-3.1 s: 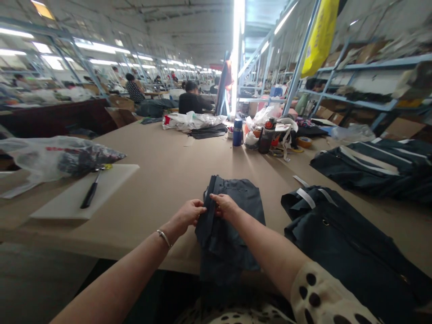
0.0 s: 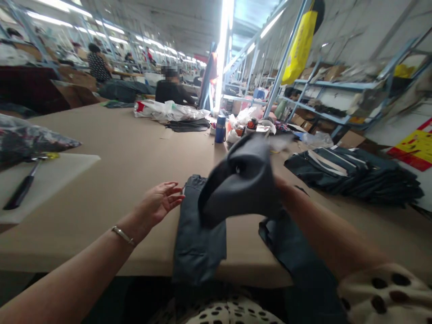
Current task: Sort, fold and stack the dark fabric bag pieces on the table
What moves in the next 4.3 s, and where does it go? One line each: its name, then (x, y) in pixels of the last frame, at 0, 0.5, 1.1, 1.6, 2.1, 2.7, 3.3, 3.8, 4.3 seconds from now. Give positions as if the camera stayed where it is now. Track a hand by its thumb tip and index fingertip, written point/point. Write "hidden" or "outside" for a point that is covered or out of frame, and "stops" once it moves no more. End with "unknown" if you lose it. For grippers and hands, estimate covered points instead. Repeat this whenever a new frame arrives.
dark fabric bag piece with zipper: (242, 180) (243, 165) (235, 174) (291, 173) (293, 228) stops
dark fabric bag piece with zipper: (199, 236) (199, 236) (199, 236) (199, 236) (199, 236) (207, 226) (222, 222) (217, 218) (220, 222)
stack of dark fabric bag pieces: (199, 241) (199, 241) (199, 241) (199, 241) (199, 241) (202, 229) (218, 228) (215, 223) (215, 223)
left hand: (176, 189)/(177, 186) (213, 206)/(211, 210) (234, 214)/(228, 204) (187, 210)/(187, 213) (181, 215)/(182, 214) (190, 210)/(188, 198) (193, 213)/(192, 195) (193, 207)/(191, 207) (213, 210)/(202, 213)
right hand: (250, 161)/(248, 171) (261, 150)/(255, 152) (255, 166)/(252, 166) (327, 153)/(323, 142) (278, 205)/(273, 199) (209, 212)/(219, 192) (250, 198)/(241, 194) (192, 206)/(194, 204) (202, 200)/(204, 204)

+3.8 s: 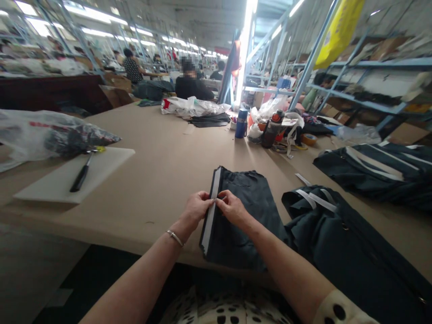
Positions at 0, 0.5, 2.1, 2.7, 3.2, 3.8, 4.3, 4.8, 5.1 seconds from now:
dark fabric bag piece with zipper: (242, 216) (246, 222) (228, 222) (234, 240) (287, 160) (259, 159) (393, 194) (347, 251) (347, 251)
left hand: (216, 202)/(214, 201) (236, 207)/(225, 208) (198, 193)/(199, 194) (223, 187)/(219, 186) (201, 182)/(206, 185) (209, 205)/(205, 201) (205, 209)/(204, 202) (210, 208)/(207, 204) (210, 207)/(207, 201)
right hand: (215, 200)/(216, 198) (225, 195)/(227, 199) unknown

